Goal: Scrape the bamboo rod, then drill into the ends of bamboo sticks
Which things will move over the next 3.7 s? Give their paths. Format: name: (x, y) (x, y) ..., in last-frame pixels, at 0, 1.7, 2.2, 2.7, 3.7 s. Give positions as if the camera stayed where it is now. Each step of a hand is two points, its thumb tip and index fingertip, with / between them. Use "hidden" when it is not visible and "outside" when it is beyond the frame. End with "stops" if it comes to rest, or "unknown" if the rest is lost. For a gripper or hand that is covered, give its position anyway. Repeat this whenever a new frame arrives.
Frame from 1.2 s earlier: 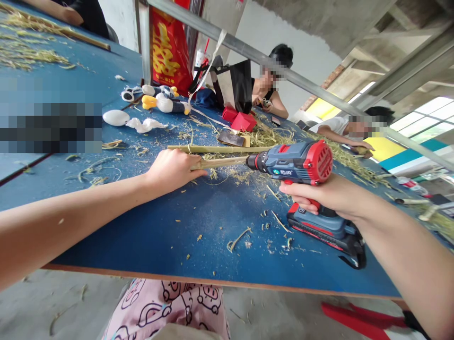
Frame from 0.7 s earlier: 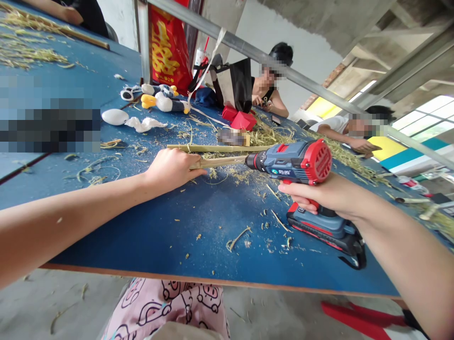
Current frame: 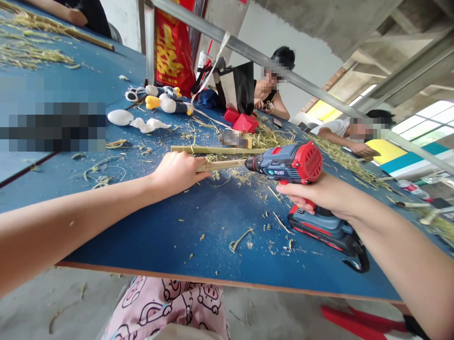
red and blue cordless drill: (298, 179) hidden hidden (299, 184) (291, 194)
pale bamboo stick: (234, 163) (235, 163) (244, 158) (228, 160) (226, 167)
left hand: (209, 173)/(197, 168) (201, 168)/(191, 163) (201, 164)/(199, 159) (208, 167)/(210, 160) (206, 177)/(207, 172)

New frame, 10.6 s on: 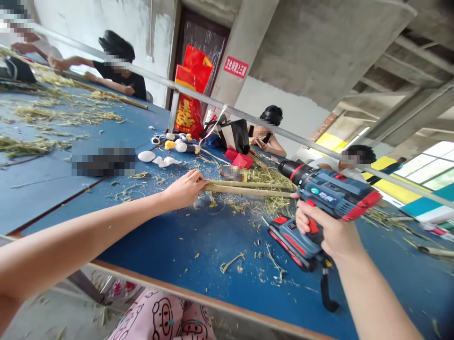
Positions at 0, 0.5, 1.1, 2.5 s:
pale bamboo stick: (245, 191) (241, 186) (232, 181) (235, 195)
left hand: (200, 189)/(210, 183) (195, 178)/(199, 171) (178, 167)/(182, 164) (314, 242)/(301, 214)
right hand: (296, 203)/(292, 200) (302, 206)/(298, 204) (303, 205)/(298, 204) (313, 210)/(311, 200)

